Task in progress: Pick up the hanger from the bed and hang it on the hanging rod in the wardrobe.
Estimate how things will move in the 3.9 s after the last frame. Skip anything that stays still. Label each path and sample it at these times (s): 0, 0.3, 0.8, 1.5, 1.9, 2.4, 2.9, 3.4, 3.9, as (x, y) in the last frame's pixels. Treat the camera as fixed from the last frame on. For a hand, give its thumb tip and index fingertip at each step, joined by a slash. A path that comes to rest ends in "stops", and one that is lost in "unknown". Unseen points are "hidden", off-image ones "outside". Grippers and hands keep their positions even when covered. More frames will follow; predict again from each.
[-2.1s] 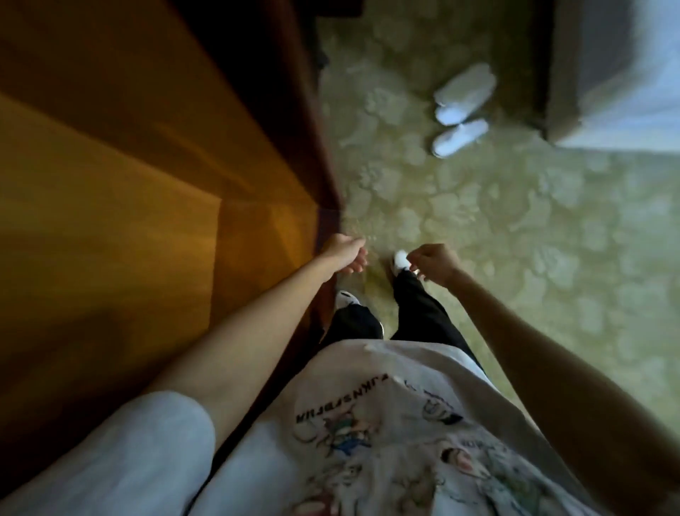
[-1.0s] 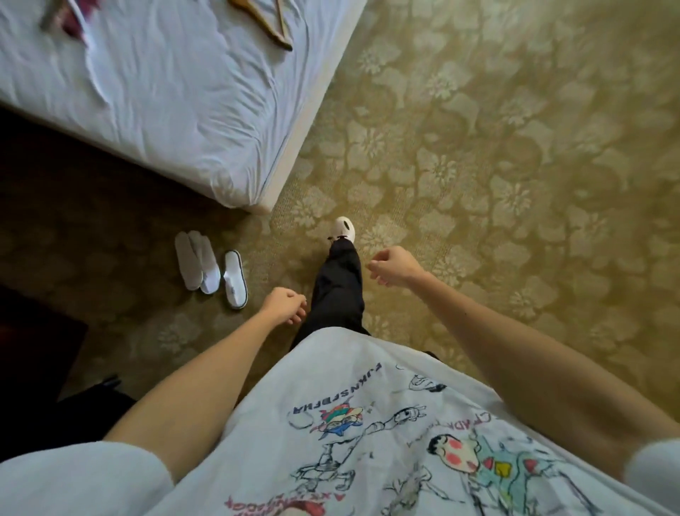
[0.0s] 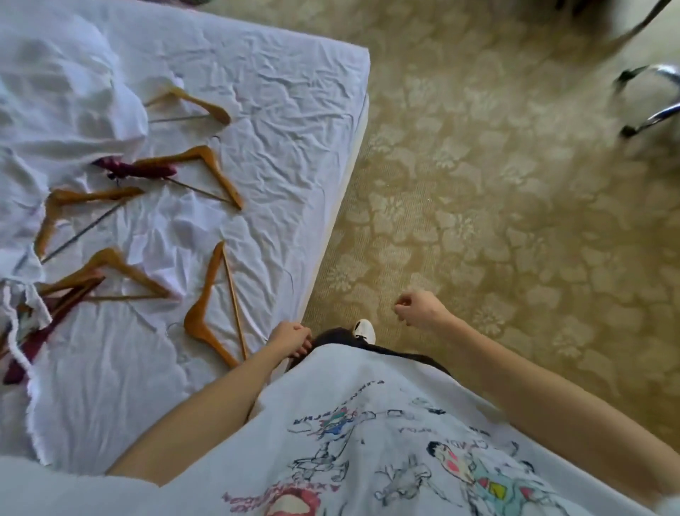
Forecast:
wooden hanger: (204, 163) (204, 163) (204, 163) (204, 163) (204, 163) (200, 161) (199, 152) (163, 89) (232, 48)
wide-shouldered light wooden hanger: (186, 103) (186, 103) (186, 103) (186, 103) (186, 103) (182, 97) (173, 81) (188, 24) (218, 26)
left hand: (305, 335)/(310, 344) (303, 270)/(307, 278) (330, 118)/(337, 124) (313, 75)/(322, 74) (263, 107)/(272, 106) (188, 155)/(183, 149) (176, 145)/(179, 143) (173, 90)/(169, 107) (203, 22)/(218, 27)
right hand: (397, 307)/(396, 315) (366, 204)/(366, 212) (417, 99)/(419, 106) (330, 25)/(333, 30) (267, 66)/(270, 71) (199, 105)/(199, 101) (183, 84)/(184, 85) (193, 19)/(191, 24) (220, 10)/(222, 13)

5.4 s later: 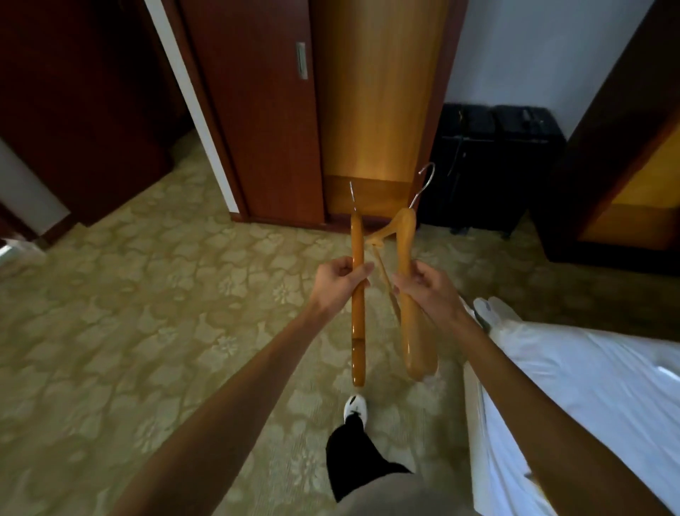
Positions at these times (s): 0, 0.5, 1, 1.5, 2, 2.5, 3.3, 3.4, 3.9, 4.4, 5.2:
wooden hanger: (358, 293) (332, 190) (325, 131) (352, 59) outside outside outside outside outside outside hidden
wide-shouldered light wooden hanger: (407, 279) (356, 136) (331, 76) (351, 3) outside outside outside outside outside outside hidden
left hand: (371, 264)/(366, 277) (335, 138)/(333, 152) (318, 72)/(316, 86) outside/(338, 15) outside outside outside outside outside (391, 43)/(390, 44) (364, 159)/(362, 159)
right hand: (393, 277)/(395, 279) (345, 137)/(347, 141) (325, 79)/(326, 84) outside/(348, 6) outside outside unknown

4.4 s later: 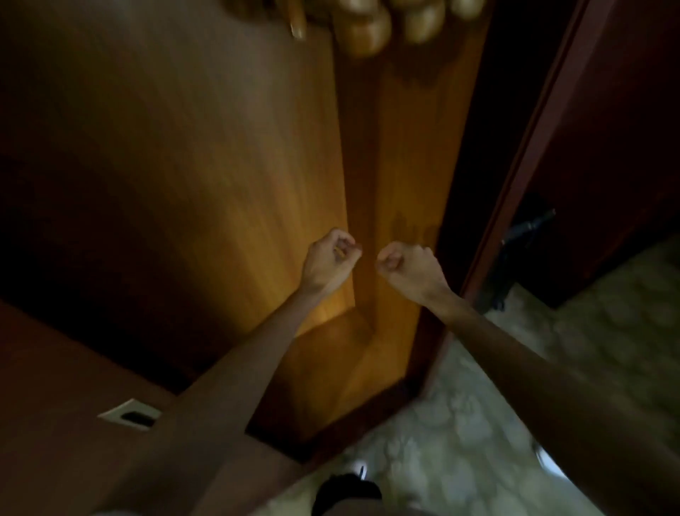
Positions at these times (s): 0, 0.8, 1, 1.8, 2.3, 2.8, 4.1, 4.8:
left hand: (359, 248)/(354, 248) (424, 484)/(412, 474) outside outside unknown
right hand: (380, 265)/(378, 260) outside outside outside unknown

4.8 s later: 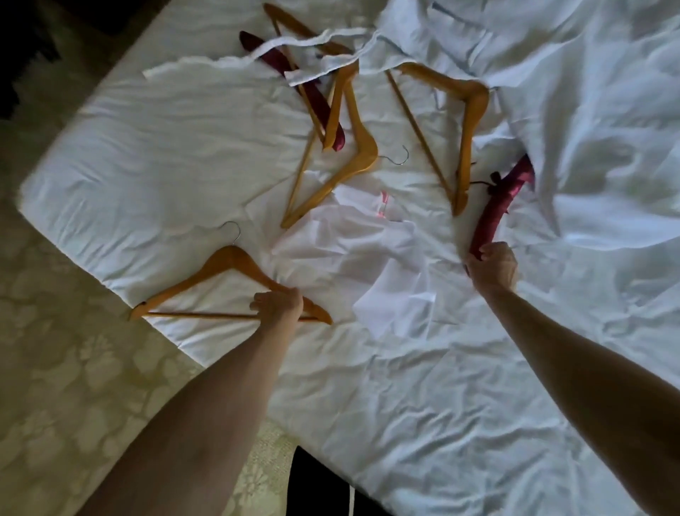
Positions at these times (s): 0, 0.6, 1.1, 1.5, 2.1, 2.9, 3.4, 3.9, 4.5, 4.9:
wooden hanger: (232, 271) (238, 298) (273, 394) (307, 448) outside outside outside outside hidden hidden
dark red padded hanger: (497, 204) (497, 245) (426, 325) (402, 382) outside hidden hidden hidden hidden hidden
left hand: (287, 284)/(263, 297) (264, 312)/(278, 329) (297, 377)/(304, 403) (346, 468)/(353, 490) outside unknown
right hand: (466, 255)/(480, 253) (478, 317)/(491, 307) (419, 449)/(404, 443) outside outside unknown

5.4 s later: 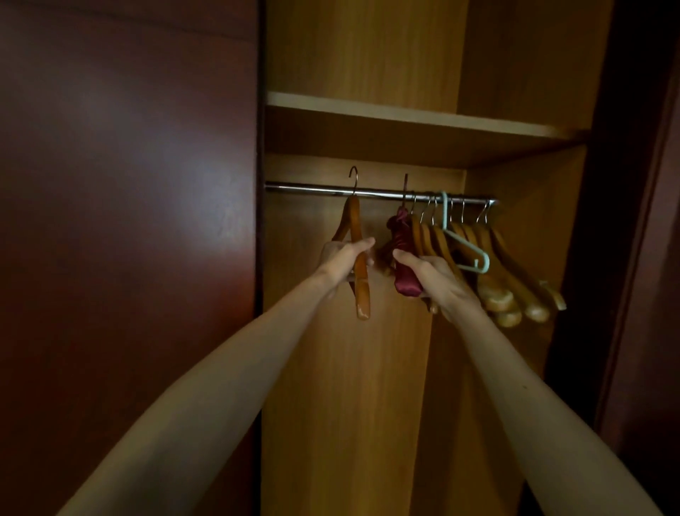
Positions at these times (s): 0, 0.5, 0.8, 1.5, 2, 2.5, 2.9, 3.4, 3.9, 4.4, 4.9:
wooden hanger: (358, 253) (371, 241) (375, 251) (388, 257) (404, 267) hidden hidden hidden hidden hidden hidden
dark red padded hanger: (404, 253) (391, 236) (396, 243) (404, 248) (426, 266) hidden hidden hidden hidden hidden hidden
left hand: (372, 240)/(373, 257) (385, 226)/(386, 236) (388, 238)/(387, 248) (398, 241)/(397, 259) (402, 408)/(403, 398) outside outside unknown
right hand: (394, 251)/(396, 263) (384, 227)/(384, 245) (388, 239)/(392, 249) (403, 251)/(398, 267) (422, 416)/(419, 429) outside outside unknown

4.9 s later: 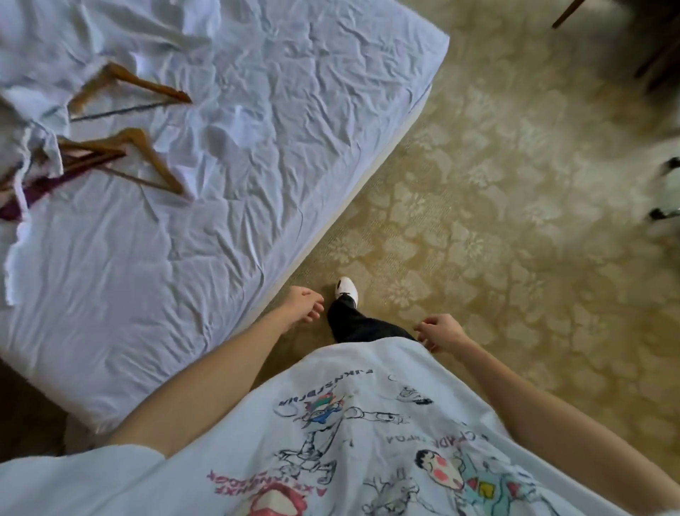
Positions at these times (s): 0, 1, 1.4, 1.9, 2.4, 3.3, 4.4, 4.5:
thin wooden hanger: (131, 147) (131, 147) (131, 147) (128, 142) (149, 168) (182, 123) (220, 178) (235, 210)
glossy wooden hanger: (115, 81) (115, 81) (115, 81) (115, 81) (122, 85) (158, 17) (175, 64) (178, 105)
left hand: (319, 297)/(322, 304) (251, 151)/(260, 159) (213, 119)/(224, 123) (141, 123)/(151, 132) (151, 150)/(154, 155) (148, 49)/(162, 59) (193, 88)/(202, 88) (208, 127)/(217, 122)
right hand: (420, 327)/(418, 335) (321, 93)/(325, 100) (271, 63)/(274, 70) (171, 69)/(176, 74) (151, 94)/(151, 92) (171, 7)/(173, 10) (182, 25)/(186, 35) (189, 71)/(192, 73)

